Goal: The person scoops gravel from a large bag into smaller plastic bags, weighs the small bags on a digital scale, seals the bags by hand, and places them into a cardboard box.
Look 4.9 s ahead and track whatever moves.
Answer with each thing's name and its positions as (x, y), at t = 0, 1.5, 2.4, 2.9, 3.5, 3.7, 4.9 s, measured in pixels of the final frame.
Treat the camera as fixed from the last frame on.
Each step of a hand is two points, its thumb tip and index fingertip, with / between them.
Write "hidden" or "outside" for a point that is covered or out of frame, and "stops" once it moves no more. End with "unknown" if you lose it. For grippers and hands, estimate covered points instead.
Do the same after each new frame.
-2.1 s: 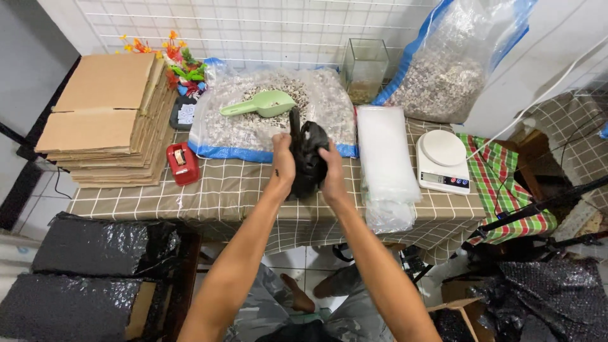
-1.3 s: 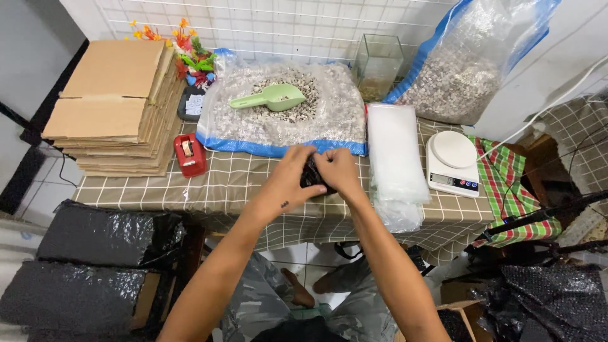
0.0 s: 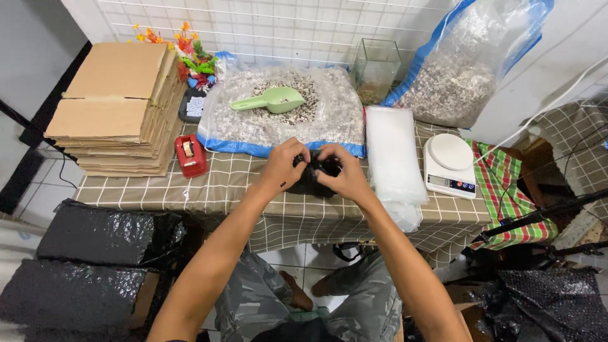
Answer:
small black plastic bag: (313, 177) (306, 186) (305, 184) (303, 185) (313, 182) stops
brown cardboard box: (108, 91) (108, 91) (108, 91) (108, 91) (113, 90) (94, 82) (339, 206)
left hand: (305, 162)/(307, 161) (306, 195)/(306, 170) (303, 191)/(296, 163) (284, 177)/(277, 147) (139, 109)/(122, 125) (86, 85)/(86, 100) (295, 203)/(280, 161)
right hand: (315, 173)/(320, 157) (309, 199)/(306, 171) (317, 194)/(305, 173) (308, 198)/(305, 170) (298, 191)/(297, 159) (297, 184)/(295, 152) (396, 217)/(408, 178)

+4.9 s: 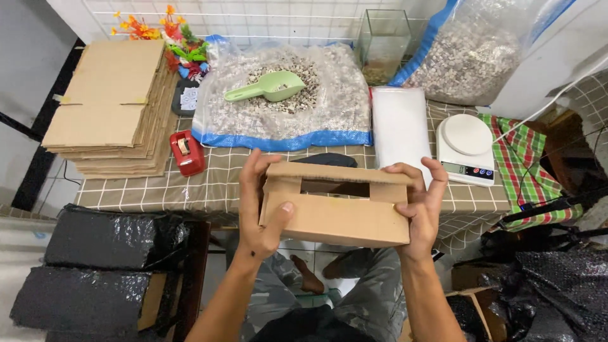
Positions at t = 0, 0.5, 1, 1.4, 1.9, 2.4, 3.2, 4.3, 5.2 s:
brown cardboard box: (336, 204) (337, 214) (343, 222) (346, 230) (345, 229) (322, 249) (323, 256) (316, 250) (329, 86)
left hand: (288, 202)/(270, 156) (277, 226)/(292, 196) (283, 214)/(287, 175) (279, 212)/(293, 180) (275, 218)/(283, 175) (186, 150)/(193, 161) (189, 153)/(187, 151) (192, 165)/(195, 166) (191, 164)/(191, 162)
right hand: (401, 210)/(415, 166) (387, 242)/(389, 215) (399, 248)/(397, 227) (383, 286)/(396, 249) (382, 282)/(399, 238) (355, 276)/(370, 245) (352, 276)/(367, 248) (347, 272)/(363, 243) (287, 121)/(282, 106)

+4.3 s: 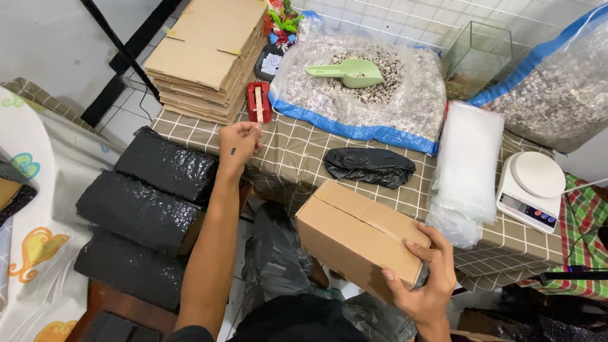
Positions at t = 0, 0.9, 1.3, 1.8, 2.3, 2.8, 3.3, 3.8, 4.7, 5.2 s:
brown cardboard box: (361, 237) (415, 84) (380, 102) stops
right hand: (389, 266)/(412, 244) (363, 110)/(365, 94) (260, 87)/(272, 96) (246, 92)/(260, 73) (244, 86)/(256, 86) (252, 89)/(258, 86) (259, 102)/(261, 100) (258, 100)/(256, 100) (257, 103)/(255, 93) (258, 102)/(255, 92)

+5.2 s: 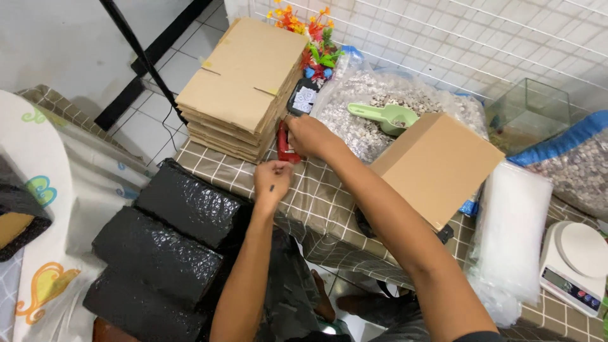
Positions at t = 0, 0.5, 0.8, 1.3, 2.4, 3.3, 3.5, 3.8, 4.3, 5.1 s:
brown cardboard box: (437, 171) (437, 171) (436, 179) (455, 186) (472, 222) (446, 243) (443, 241) (445, 242) (451, 245) (445, 256)
left hand: (290, 167)/(291, 165) (331, 176)/(330, 170) (394, 179)/(352, 160) (412, 195)/(362, 154) (456, 285)/(399, 206) (399, 254)/(399, 181) (406, 235)/(398, 170) (412, 234)/(427, 193) (438, 240)/(438, 239) (428, 247)/(423, 229)
right hand: (290, 139)/(287, 127) (428, 148)/(426, 122) (464, 213)/(490, 199) (450, 230)/(463, 202) (418, 258)/(409, 247) (471, 248)/(481, 241) (466, 250)/(474, 245) (442, 274)/(464, 242) (432, 272)/(464, 255) (423, 279)/(455, 270)

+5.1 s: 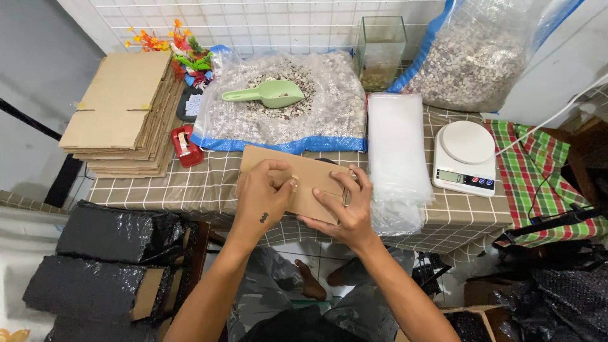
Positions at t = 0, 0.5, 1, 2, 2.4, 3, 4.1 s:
small black plastic bag: (327, 161) (327, 161) (327, 161) (327, 161) (327, 161) (327, 161) (232, 144)
brown cardboard box: (299, 184) (299, 184) (302, 183) (281, 178) (274, 160) (304, 157) (338, 157)
left hand: (292, 183)/(288, 171) (294, 184)/(277, 177) (294, 193)/(293, 152) (221, 152)/(249, 153) (200, 148)/(246, 154) (235, 142)/(266, 150) (213, 162)/(221, 142)
right hand: (303, 212)/(315, 193) (303, 212)/(316, 195) (303, 211)/(317, 191) (331, 129)/(324, 124) (317, 124)/(309, 141) (360, 131)/(350, 117) (399, 134)/(380, 140)

